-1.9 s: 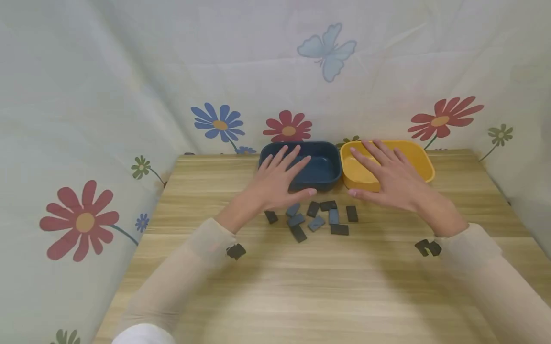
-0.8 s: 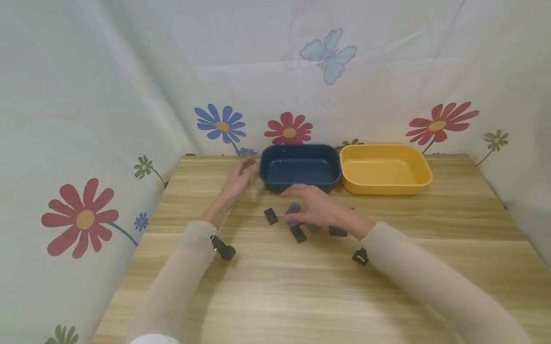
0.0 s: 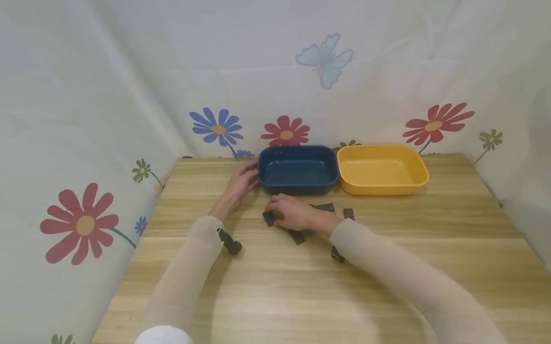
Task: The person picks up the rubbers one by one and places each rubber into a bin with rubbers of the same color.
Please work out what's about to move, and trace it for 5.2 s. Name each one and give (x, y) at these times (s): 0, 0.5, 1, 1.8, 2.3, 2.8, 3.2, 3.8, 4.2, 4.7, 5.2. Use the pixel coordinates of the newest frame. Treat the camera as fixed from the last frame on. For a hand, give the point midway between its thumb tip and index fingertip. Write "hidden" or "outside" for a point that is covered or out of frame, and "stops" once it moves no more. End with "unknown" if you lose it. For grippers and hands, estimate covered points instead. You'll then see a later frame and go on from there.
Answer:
black rectangular rubber: (269, 219) (269, 219) (269, 219) (275, 190) (284, 165) (283, 162) (284, 161) (287, 166) (286, 168) stops
right hand: (265, 217) (265, 217) (265, 217) (272, 189) (281, 166) (282, 162) (282, 162) (282, 166) (281, 168) (279, 171) (284, 174)

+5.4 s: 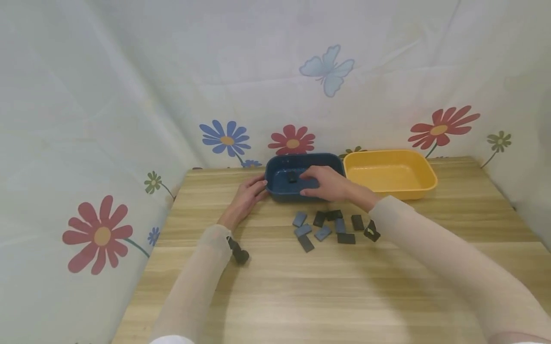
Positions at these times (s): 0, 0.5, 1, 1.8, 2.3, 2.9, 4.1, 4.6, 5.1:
black rectangular rubber: (319, 219) (319, 219) (318, 219) (318, 219) (318, 218) (318, 217) (311, 173) (307, 172) (306, 173)
right hand: (296, 185) (311, 208) (314, 214) (311, 218) (311, 218) (311, 216) (303, 174) (301, 171) (298, 173)

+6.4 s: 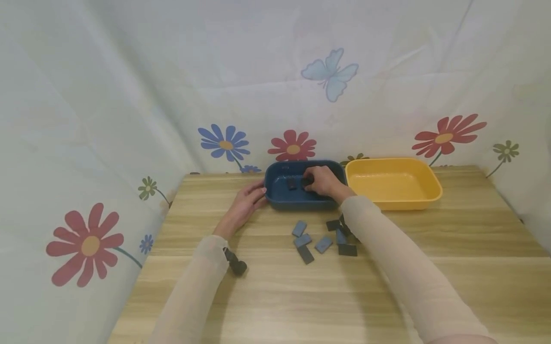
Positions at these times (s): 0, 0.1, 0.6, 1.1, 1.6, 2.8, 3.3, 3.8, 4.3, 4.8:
black rectangular rubber: (334, 225) (334, 225) (334, 225) (334, 225) (334, 225) (334, 222) (332, 223) (325, 226) stops
right hand: (300, 183) (299, 183) (299, 184) (299, 178) (310, 190) (331, 221) (327, 223) (322, 225) stops

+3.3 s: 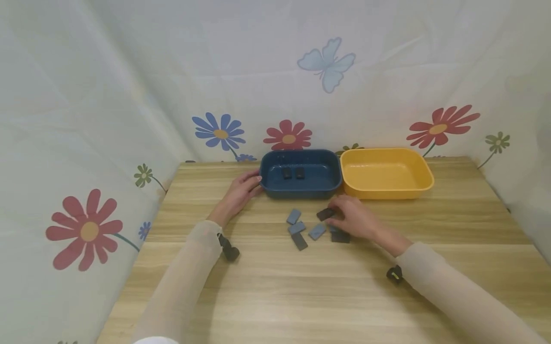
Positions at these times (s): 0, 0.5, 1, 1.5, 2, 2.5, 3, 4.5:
black rectangular rubber: (325, 213) (319, 216) (316, 216) (317, 216) (316, 216) (321, 190) (317, 172) (314, 172)
right hand: (321, 213) (316, 215) (310, 216) (312, 215) (312, 214) (314, 188) (311, 172) (308, 172)

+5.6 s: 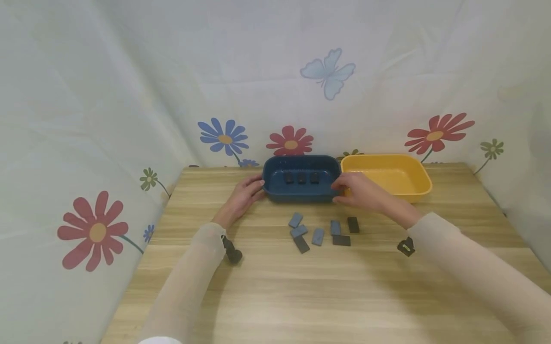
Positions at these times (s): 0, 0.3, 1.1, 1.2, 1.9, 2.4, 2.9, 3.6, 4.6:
black rectangular rubber: (353, 225) (353, 225) (354, 224) (354, 224) (354, 225) (353, 224) (354, 225) (333, 208) (299, 182)
right hand: (326, 194) (339, 210) (347, 223) (347, 222) (347, 223) (346, 223) (347, 223) (327, 207) (293, 183)

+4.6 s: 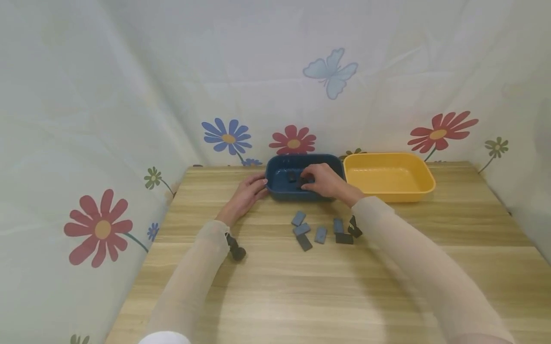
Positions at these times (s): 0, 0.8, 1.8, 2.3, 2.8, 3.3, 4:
right hand: (296, 182) (289, 186) (293, 181) (301, 219) (301, 241) stops

